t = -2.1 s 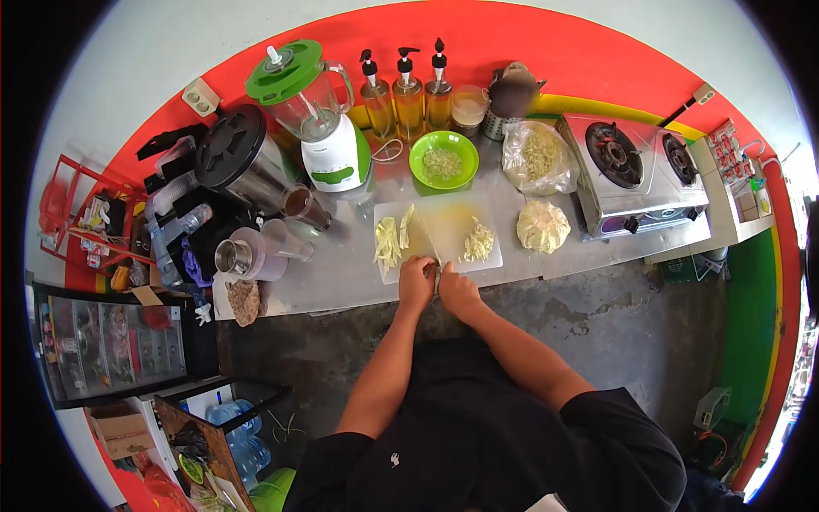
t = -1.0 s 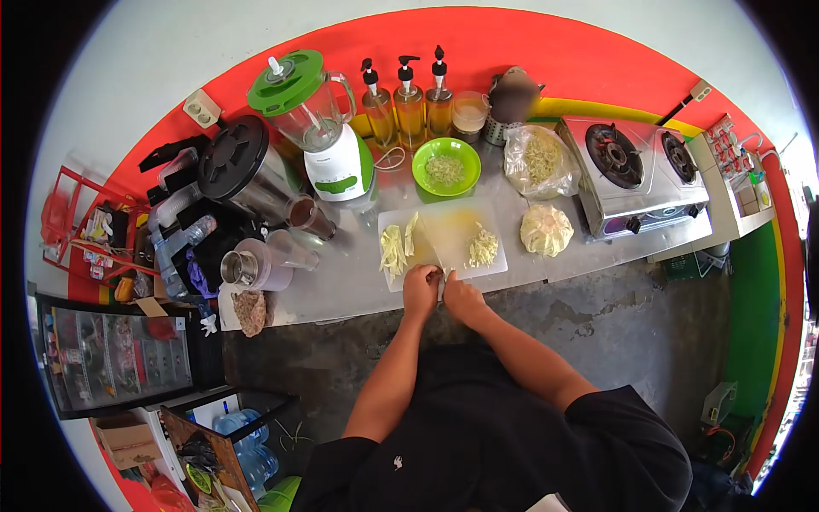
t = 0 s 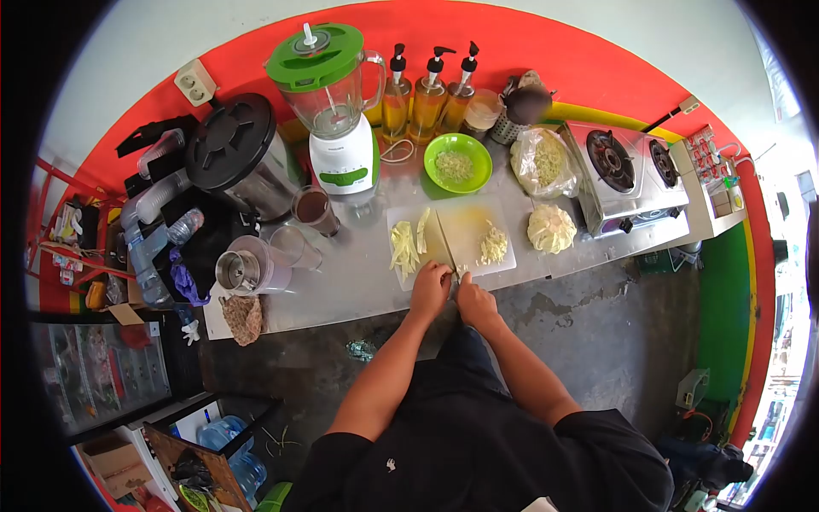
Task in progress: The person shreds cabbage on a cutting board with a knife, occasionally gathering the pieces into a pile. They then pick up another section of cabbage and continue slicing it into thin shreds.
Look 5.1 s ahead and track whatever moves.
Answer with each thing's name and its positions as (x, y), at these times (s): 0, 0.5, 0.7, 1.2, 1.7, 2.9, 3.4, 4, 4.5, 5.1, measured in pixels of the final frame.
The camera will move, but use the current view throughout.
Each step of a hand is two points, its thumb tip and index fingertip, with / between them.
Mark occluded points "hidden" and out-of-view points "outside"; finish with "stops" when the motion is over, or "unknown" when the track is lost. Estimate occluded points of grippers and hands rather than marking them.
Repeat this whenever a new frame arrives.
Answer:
kitchen knife: (449, 250) (448, 251) (457, 247) (482, 239) (466, 243) (462, 251) stops
small cabbage piece: (449, 275) (449, 276) (448, 276) (457, 267) (458, 274) (461, 263) (460, 261) (455, 254) (457, 261) (457, 269)
left hand: (448, 272)/(449, 269) (452, 275)/(449, 271) (457, 276)/(452, 272) (464, 265)/(462, 263) (462, 277)/(465, 269) (462, 265)/(463, 261) stops
right hand: (462, 292)/(470, 282) (463, 290)/(467, 281) (473, 285)/(476, 277) (496, 270)/(498, 267) (482, 276)/(487, 270) (475, 286)/(483, 280) (476, 278)/(480, 271) stops

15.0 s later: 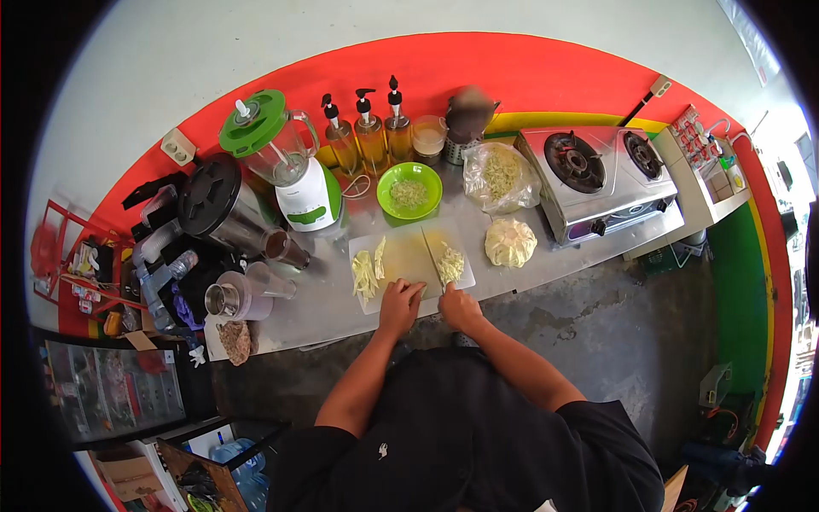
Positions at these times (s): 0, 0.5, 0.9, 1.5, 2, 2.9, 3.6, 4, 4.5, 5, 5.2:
kitchen knife: (434, 262) (421, 266) (420, 274) (419, 272) stops
left hand: (419, 292)/(423, 282) (409, 306)/(420, 286) (408, 308)/(422, 289) (408, 307)/(422, 288) (409, 307)/(422, 290) (420, 295)/(419, 286) (420, 292)/(417, 286) stops
right hand: (442, 295)/(452, 291) (435, 300)/(445, 294) (442, 305)/(446, 301) (440, 303)/(444, 294) (437, 309)/(441, 301) (435, 312)/(441, 306) (434, 314)/(439, 301) (433, 307)/(437, 296) stops

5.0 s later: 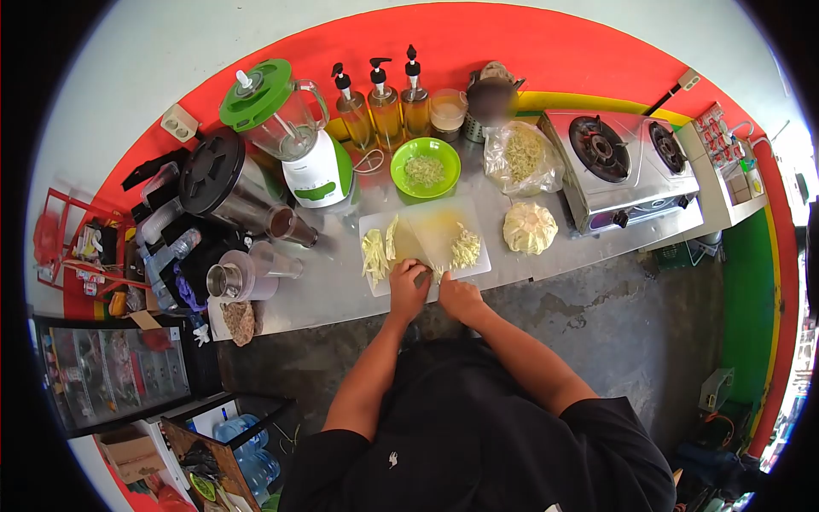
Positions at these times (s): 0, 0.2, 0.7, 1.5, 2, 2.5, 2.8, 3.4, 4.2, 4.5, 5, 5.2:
kitchen knife: (425, 252) (427, 256) (424, 253) (425, 257) (426, 259) (422, 256) (422, 254) (418, 260) (450, 242) (441, 241) (450, 239) (450, 235)
left hand: (429, 275)/(426, 266) (428, 274)/(425, 266) (429, 274)/(427, 267) (429, 274)/(423, 266) (428, 273)/(423, 265) (426, 272)/(424, 267) (427, 275)/(425, 270) (421, 277)/(418, 273) (423, 275)/(420, 272) (425, 280)/(423, 272) (392, 258)/(383, 247) (389, 256)/(382, 250)
right hand: (447, 288)/(450, 281) (447, 292)/(452, 286) (445, 286)/(449, 280) (448, 301)/(452, 291) (445, 300)/(451, 292) (442, 295)/(449, 286) (440, 293)/(448, 283) (435, 296)/(443, 283) (463, 281)/(471, 274) (462, 275)/(467, 266) (471, 270)/(475, 261) (470, 265)/(475, 257)

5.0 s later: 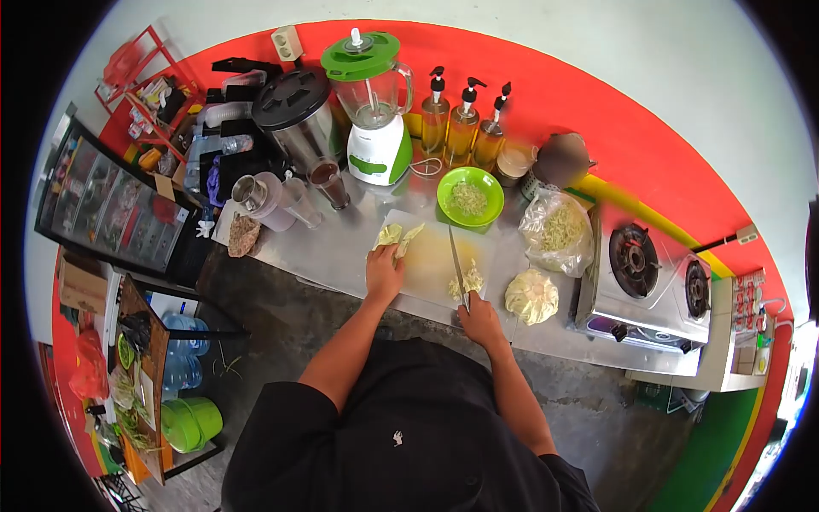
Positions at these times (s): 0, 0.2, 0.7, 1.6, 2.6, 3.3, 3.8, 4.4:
kitchen knife: (458, 269) (459, 265) (439, 262) (440, 285) (444, 278) (443, 267) stops
long pale cabbage strip: (408, 239) (408, 239) (408, 239) (407, 272) (422, 274) stops
left hand: (399, 257)/(398, 243) (398, 254)/(396, 246) (373, 253)/(367, 245) (396, 279)/(397, 267) (420, 290)/(432, 276) stops
right hand: (461, 305)/(469, 299) (462, 300)/(471, 296) (442, 294)/(449, 291) (442, 321)/(453, 316) (438, 313)/(451, 312) (440, 307)/(451, 300) stops

